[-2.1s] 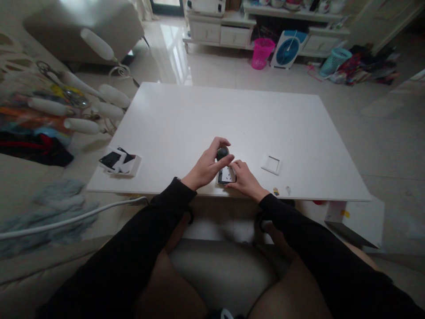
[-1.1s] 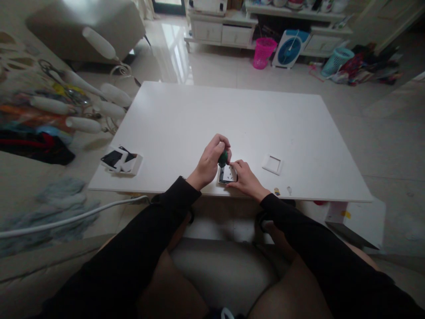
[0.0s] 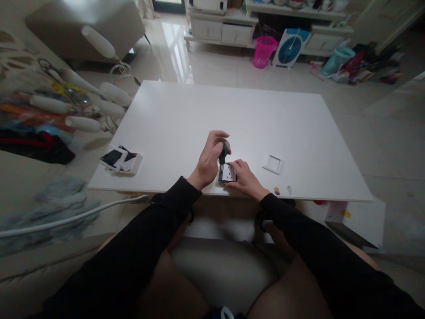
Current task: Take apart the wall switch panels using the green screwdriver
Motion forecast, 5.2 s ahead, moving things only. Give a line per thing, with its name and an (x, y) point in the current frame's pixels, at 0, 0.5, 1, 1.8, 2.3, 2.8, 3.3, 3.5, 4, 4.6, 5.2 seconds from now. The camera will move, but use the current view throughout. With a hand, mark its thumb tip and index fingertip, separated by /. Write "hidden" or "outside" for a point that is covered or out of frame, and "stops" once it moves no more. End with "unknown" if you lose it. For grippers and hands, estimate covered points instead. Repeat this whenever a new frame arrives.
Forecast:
left hand: (226, 141)/(228, 139) (228, 142)/(230, 141) (234, 143)/(229, 149) (237, 150)/(224, 146) (236, 150)/(234, 146) (235, 147)/(226, 144) (233, 147)/(236, 141) (234, 149)/(235, 147) (237, 152)/(229, 145) (238, 155)/(235, 150) (228, 152)/(232, 141)

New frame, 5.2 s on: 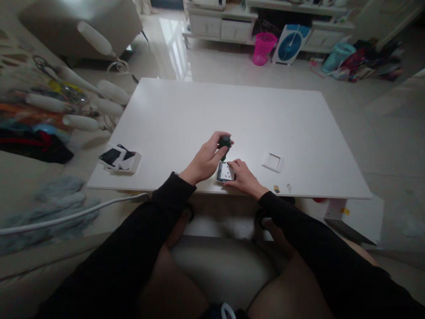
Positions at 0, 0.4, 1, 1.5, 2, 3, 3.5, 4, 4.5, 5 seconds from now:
green-handled screwdriver: (224, 147) (224, 149) (226, 147) (225, 144) (221, 138) (213, 138) stops
left hand: (228, 150)/(231, 138) (234, 151)/(230, 143) (228, 149)/(235, 137) (230, 149)/(232, 136) (227, 140)/(225, 126) (210, 124)/(203, 119) (206, 122)/(200, 119) stops
right hand: (223, 184)/(224, 165) (223, 184)/(224, 165) (223, 185)/(224, 165) (224, 182)/(225, 164) (256, 176)/(255, 173) (237, 167)/(238, 167) (237, 166)/(238, 165) (236, 166)/(238, 164) (236, 164)/(241, 159) (233, 169)/(236, 162)

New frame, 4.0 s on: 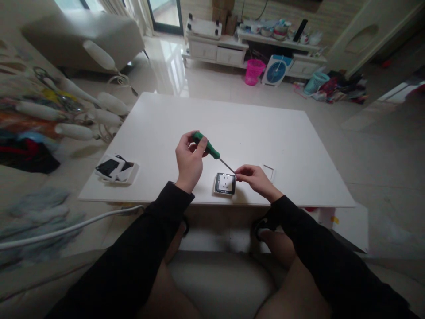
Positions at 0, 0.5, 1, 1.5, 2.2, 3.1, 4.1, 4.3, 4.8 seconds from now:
green-handled screwdriver: (212, 151) (212, 150) (212, 150) (212, 151) (213, 152) (216, 152) (225, 157) stops
left hand: (207, 137)/(200, 134) (208, 137)/(198, 136) (207, 137)/(199, 134) (212, 139)/(203, 134) (216, 141)/(208, 133) (220, 146)/(215, 136) (230, 158)/(227, 145) stops
right hand: (234, 177)/(235, 175) (234, 175)/(238, 171) (231, 179)/(234, 173) (230, 179)/(233, 178) (229, 183)/(230, 177) (226, 192)/(227, 172) (224, 194)/(225, 172) stops

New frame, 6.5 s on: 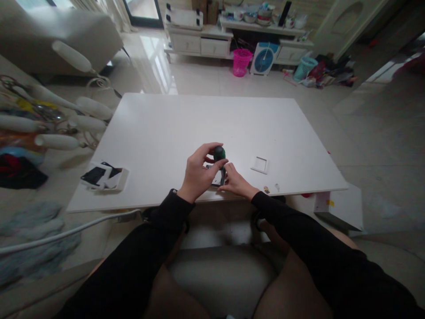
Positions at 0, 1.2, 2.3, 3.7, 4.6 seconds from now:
left hand: (224, 160)/(223, 147) (225, 162)/(225, 148) (232, 166)/(228, 161) (216, 147)/(211, 149) (219, 149)/(213, 151)

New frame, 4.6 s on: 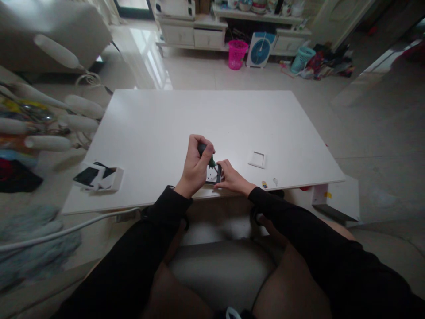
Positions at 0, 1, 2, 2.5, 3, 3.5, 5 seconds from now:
green-handled screwdriver: (209, 157) (209, 158) (208, 158) (209, 157) (216, 157) (215, 163) (216, 164)
left hand: (213, 144)/(208, 147) (213, 145)/(208, 147) (213, 144)/(208, 146) (216, 146)/(210, 148) (224, 155)/(222, 149) (222, 153)/(218, 152) (227, 155)/(218, 159)

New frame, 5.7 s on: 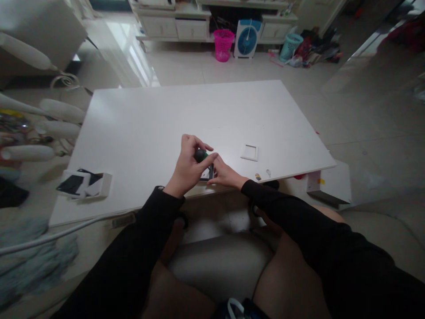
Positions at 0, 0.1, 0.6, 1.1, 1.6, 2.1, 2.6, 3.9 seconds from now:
left hand: (215, 155)/(204, 151) (217, 157)/(206, 151) (207, 159)/(211, 151) (212, 158)/(212, 146) (212, 158)/(211, 146) (215, 158)/(211, 151) (215, 158)/(209, 155) (211, 155)/(210, 149)

